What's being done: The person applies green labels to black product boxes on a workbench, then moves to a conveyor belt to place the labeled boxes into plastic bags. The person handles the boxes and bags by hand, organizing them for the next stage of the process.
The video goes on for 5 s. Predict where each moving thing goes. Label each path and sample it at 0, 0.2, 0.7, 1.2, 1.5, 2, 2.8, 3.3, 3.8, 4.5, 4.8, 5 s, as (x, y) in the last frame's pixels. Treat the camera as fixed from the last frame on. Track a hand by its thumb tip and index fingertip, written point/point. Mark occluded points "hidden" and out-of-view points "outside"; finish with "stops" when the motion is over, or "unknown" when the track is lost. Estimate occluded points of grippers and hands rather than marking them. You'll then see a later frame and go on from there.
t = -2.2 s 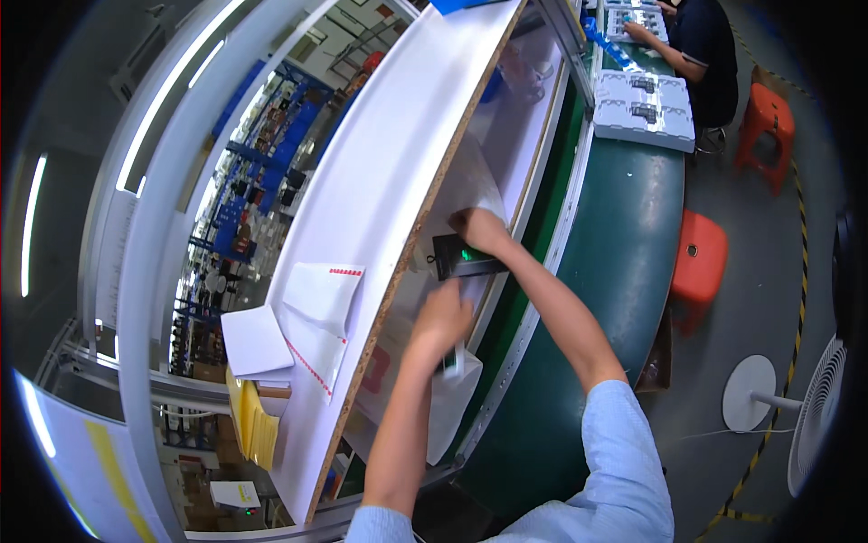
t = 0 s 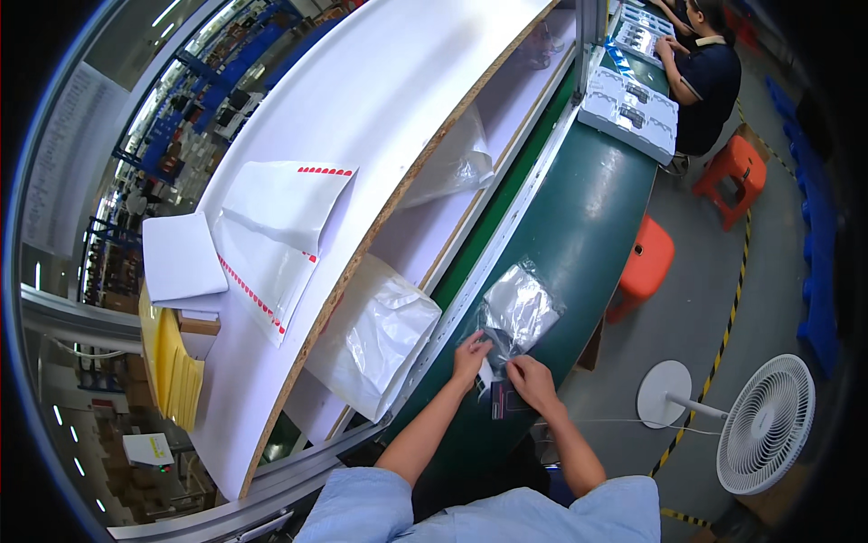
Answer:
black product box: (506, 399) (521, 400) (522, 392) (523, 394) (525, 432) (454, 496) outside (246, 511) (187, 465) stops
white sheet of green labels: (483, 381) (500, 363) (489, 370) (466, 405) (405, 489) (402, 541) outside outside outside outside stops
clear plastic bag: (507, 326) (519, 320) (510, 331) (489, 343) (440, 427) (391, 500) outside outside outside outside stops
left hand: (488, 343)/(485, 336) (510, 322)/(496, 322) (482, 334)/(476, 333) (460, 376)/(460, 371) (395, 448)/(401, 441) (366, 516)/(352, 516) outside outside outside outside stops
right hand: (511, 366)/(515, 366) (522, 365)/(523, 362) (525, 358)/(526, 356) (523, 360)/(527, 355) (495, 409)/(490, 395) (409, 485)/(418, 490) outside (226, 504)/(225, 498) (171, 456)/(169, 453) stops

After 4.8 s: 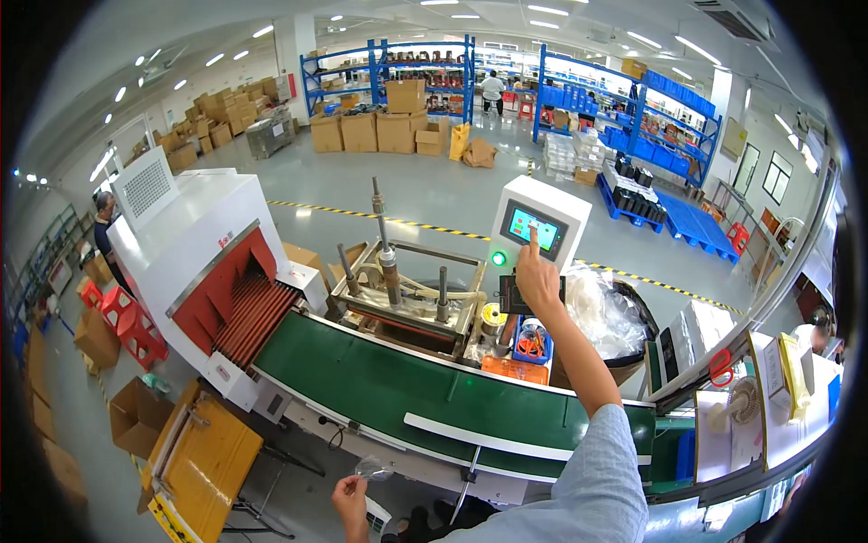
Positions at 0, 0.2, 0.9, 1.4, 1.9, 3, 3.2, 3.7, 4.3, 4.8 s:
black product box: (521, 295) (513, 297) (441, 441) (385, 502) (367, 511) (343, 491) (344, 498) (346, 520) (377, 510) (392, 499)
white sheet of green labels: (376, 519) (378, 513) (383, 500) (368, 522) (355, 525) (367, 532) (379, 540) (340, 527) (362, 522) (380, 518)
clear plastic bag: (373, 470) (377, 471) (377, 452) (348, 474) (331, 489) (335, 486) (334, 490) (343, 521) (376, 505) (394, 483)
left hand: (362, 481)/(357, 478) (364, 477)/(359, 475) (369, 459)/(366, 455) (358, 484)/(356, 477) (348, 506)/(343, 495) (362, 495)/(370, 497) (379, 505)/(391, 513) (390, 519)/(396, 490) (396, 499)/(392, 490) (397, 487)/(395, 475)
right hand: (526, 263)/(529, 259) (517, 265)/(521, 261) (435, 416)/(437, 434) (392, 483)/(386, 472) (384, 490)/(381, 482) (388, 511)/(388, 474) (386, 496)/(386, 481) (397, 508)/(379, 504) (426, 472)/(424, 467) (426, 484)/(421, 471)

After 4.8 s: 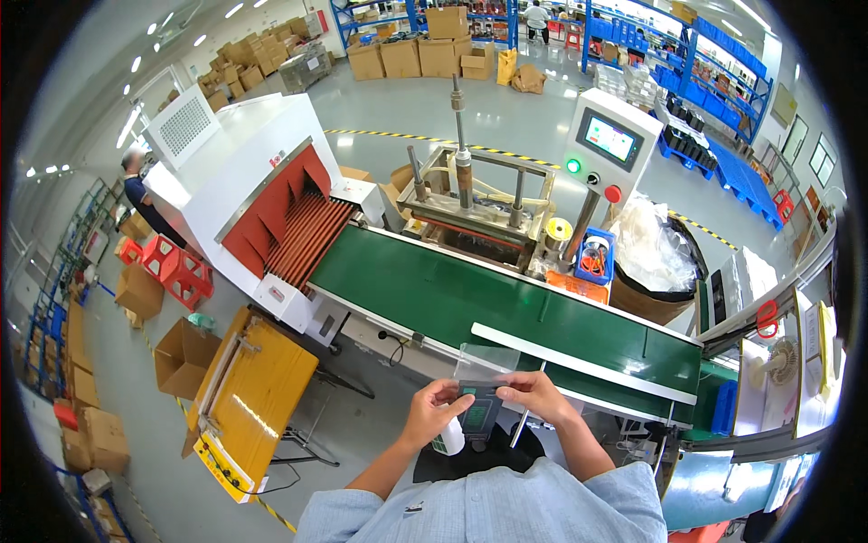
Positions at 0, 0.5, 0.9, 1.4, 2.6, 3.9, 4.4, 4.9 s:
black product box: (479, 407) (511, 421) (517, 405) (591, 334) (574, 321) (467, 282) stops
white sheet of green labels: (449, 436) (448, 400) (476, 405) (475, 401) (461, 433) (427, 474) (415, 478) (449, 480)
clear plastic bag: (483, 388) (505, 406) (520, 391) (592, 326) (575, 315) (469, 277) stops
left hand: (469, 400)/(466, 388) (463, 354)/(461, 347) (506, 366)/(505, 364) (490, 359)/(486, 353) (455, 399)/(460, 401) (416, 450)/(423, 451) (403, 458)/(410, 460) (437, 446)/(446, 455)
right hand: (500, 396)/(493, 383) (515, 389)/(512, 394) (529, 386)/(526, 386) (602, 319)/(599, 321) (585, 303)/(588, 310) (447, 443)/(450, 455) (431, 489)/(433, 482) (448, 505)/(451, 487)

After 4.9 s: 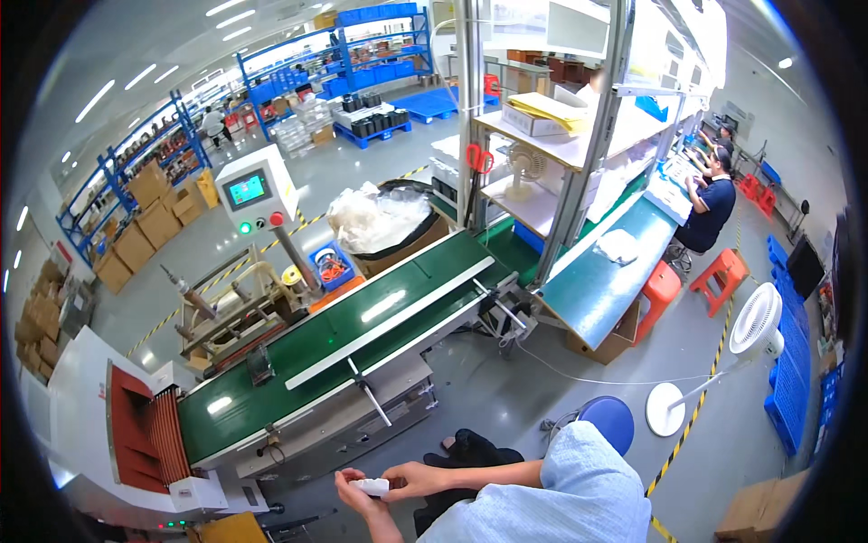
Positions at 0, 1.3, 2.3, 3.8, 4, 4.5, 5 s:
black product box: (260, 365) (260, 365) (206, 417) (214, 452) (212, 451) (227, 445) (221, 470)
white sheet of green labels: (372, 486) (446, 512) (263, 505) (250, 495) (248, 495) (257, 490) (260, 511)
clear plastic bag: (259, 362) (259, 362) (206, 415) (215, 450) (213, 451) (228, 444) (223, 469)
small clear plastic scrap: hidden hidden hidden hidden (254, 368) (260, 373) (213, 389)
left hand: (336, 474)/(351, 474) (426, 517)/(429, 517) (241, 491)/(248, 489) (232, 467)/(234, 467) (230, 467)/(232, 468) (241, 461)/(243, 459) (241, 483)/(242, 481)
right hand: (387, 500)/(381, 489) (404, 478)/(400, 476) (220, 426)/(215, 427) (297, 278)/(299, 273) (300, 292)/(302, 292) (266, 386)/(265, 377) (230, 394)/(225, 388)

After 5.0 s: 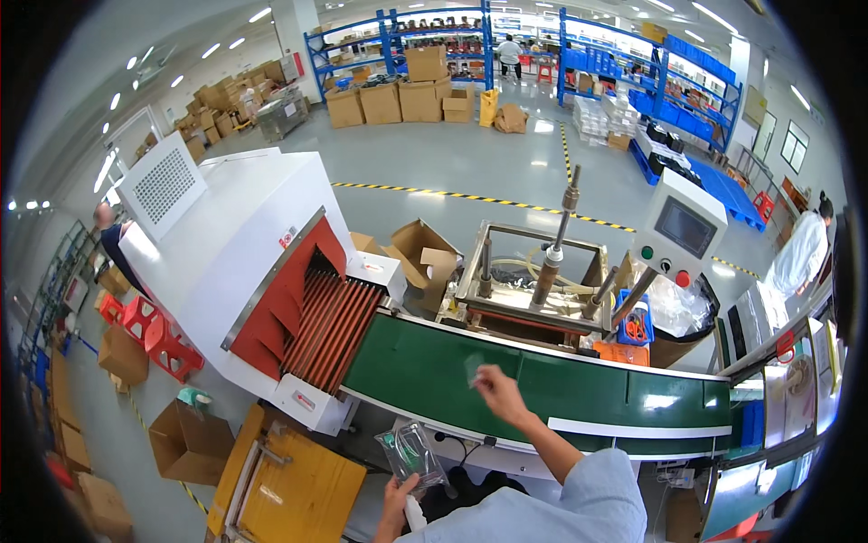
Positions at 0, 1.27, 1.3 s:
black product box: (411, 457) (350, 529) (351, 522)
white sheet of green labels: (414, 514) outside outside
clear plastic bag: (412, 456) (350, 526) (351, 519)
left hand: (417, 477)/(414, 470) (367, 528)/(371, 521) (364, 529)/(368, 523)
right hand: (484, 384)/(484, 373) (380, 482)/(383, 478) (381, 479)/(384, 474)

